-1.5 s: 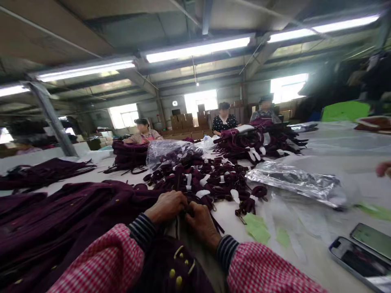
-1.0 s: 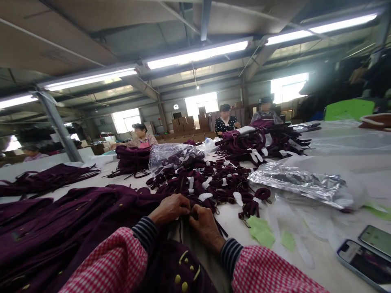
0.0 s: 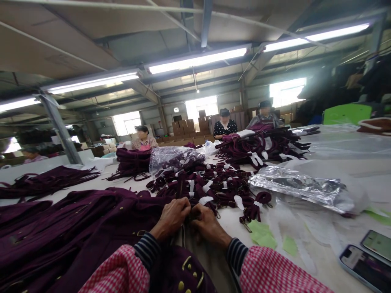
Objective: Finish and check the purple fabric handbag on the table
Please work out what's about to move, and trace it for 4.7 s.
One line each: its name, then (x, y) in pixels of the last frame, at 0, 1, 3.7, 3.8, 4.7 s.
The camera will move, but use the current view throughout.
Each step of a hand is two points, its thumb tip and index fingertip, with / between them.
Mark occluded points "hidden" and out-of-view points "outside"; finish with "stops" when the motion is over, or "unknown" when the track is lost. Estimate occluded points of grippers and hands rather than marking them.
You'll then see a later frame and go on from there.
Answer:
purple fabric handbag: (185, 269) (186, 265) hidden hidden (194, 272)
right hand: (193, 222)/(191, 216) (194, 197)/(195, 198) (262, 226)/(259, 235) (205, 211)/(206, 216) (191, 215)/(196, 216)

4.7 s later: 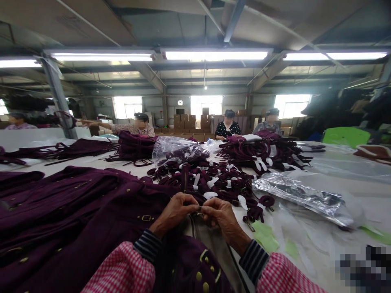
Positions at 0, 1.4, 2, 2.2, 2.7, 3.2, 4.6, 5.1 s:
purple fabric handbag: (200, 262) (197, 257) (197, 258) (195, 257) (195, 258) (194, 265) (201, 249) (204, 231)
rolled purple strap with white wrap: (210, 196) (210, 196) (210, 196) (210, 196) (210, 196) (189, 209) hidden hidden
left hand: (199, 207)/(199, 210) (198, 208)/(198, 210) (197, 208)/(198, 211) (195, 210)/(196, 213) (196, 208)/(194, 213) (189, 216)/(191, 190) (204, 189)/(197, 195) (200, 217)/(202, 209)

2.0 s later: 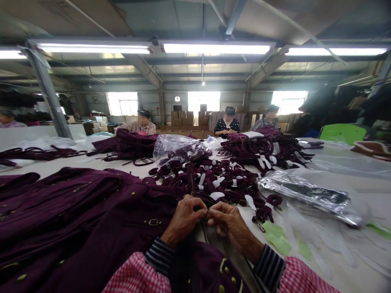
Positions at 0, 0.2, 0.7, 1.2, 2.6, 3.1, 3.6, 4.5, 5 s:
purple fabric handbag: (211, 265) (209, 262) (209, 264) (209, 272) (217, 257) (216, 235) (208, 209) (207, 227) (217, 254)
rolled purple strap with white wrap: (217, 196) (217, 196) (217, 196) (197, 210) hidden hidden hidden hidden hidden
left hand: (206, 211)/(207, 214) (204, 212)/(205, 215) (206, 210)/(204, 216) (199, 220)/(199, 192) (216, 191)/(207, 197) (211, 220)/(211, 211) (207, 172)/(204, 177) (200, 168)/(197, 172) (198, 172)/(192, 174)
right hand: (210, 210)/(211, 214) (205, 208)/(208, 214) (207, 208)/(208, 213) (215, 204)/(217, 205) unknown

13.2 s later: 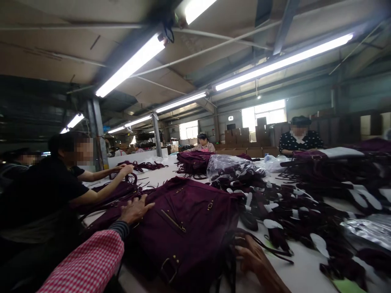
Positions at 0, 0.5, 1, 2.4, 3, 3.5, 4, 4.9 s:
purple fabric handbag: (186, 226) (185, 237) (232, 253) (241, 233) (252, 231) (250, 231) (250, 244) (243, 246)
left hand: (153, 202)/(146, 197) (140, 211)/(141, 201) outside (248, 212)/(243, 219) unknown
right hand: (237, 242)/(230, 234) (235, 217)/(228, 202) (244, 205)/(242, 200) (266, 207)/(261, 200) (265, 197)/(262, 199) (280, 196)/(270, 194) (330, 288)/(310, 282) (315, 271)/(298, 257)

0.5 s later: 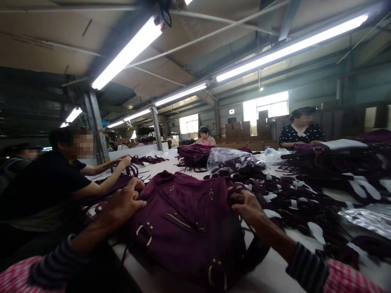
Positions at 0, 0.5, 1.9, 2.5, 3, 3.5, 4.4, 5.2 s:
purple fabric handbag: (186, 226) (232, 240) (241, 223) (252, 221) (249, 220) (250, 232) (243, 234) (251, 257)
left hand: (142, 202)/(143, 193) outside (248, 203)/(243, 210) unknown
right hand: (235, 207)/(228, 193) (244, 196)/(242, 192) (266, 198)/(261, 192) (265, 188)/(262, 190) (280, 187)/(271, 185) (326, 272)/(307, 266) (312, 257)/(296, 244) (292, 206)/(291, 209)

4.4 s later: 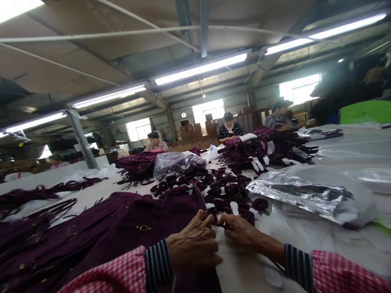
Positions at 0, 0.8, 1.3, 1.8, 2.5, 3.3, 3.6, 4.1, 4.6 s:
purple fabric handbag: (177, 244) (167, 276) (176, 259) (181, 255) (183, 253) (186, 257) (181, 249) (177, 258) (179, 265)
left hand: (222, 262)/(209, 253) (193, 222)/(194, 236) (199, 254)/(201, 241) (184, 215)/(183, 213) (181, 216)/(194, 213) (193, 209)/(196, 215) (215, 292)/(219, 288) (186, 262)/(177, 255) (179, 262)/(185, 256)
right hand: (230, 234)/(221, 229) (206, 201)/(206, 204) (180, 190)/(184, 182) (166, 203)/(169, 202) (214, 228)/(206, 215) outside outside (202, 254)/(203, 254) (188, 235)/(186, 235)

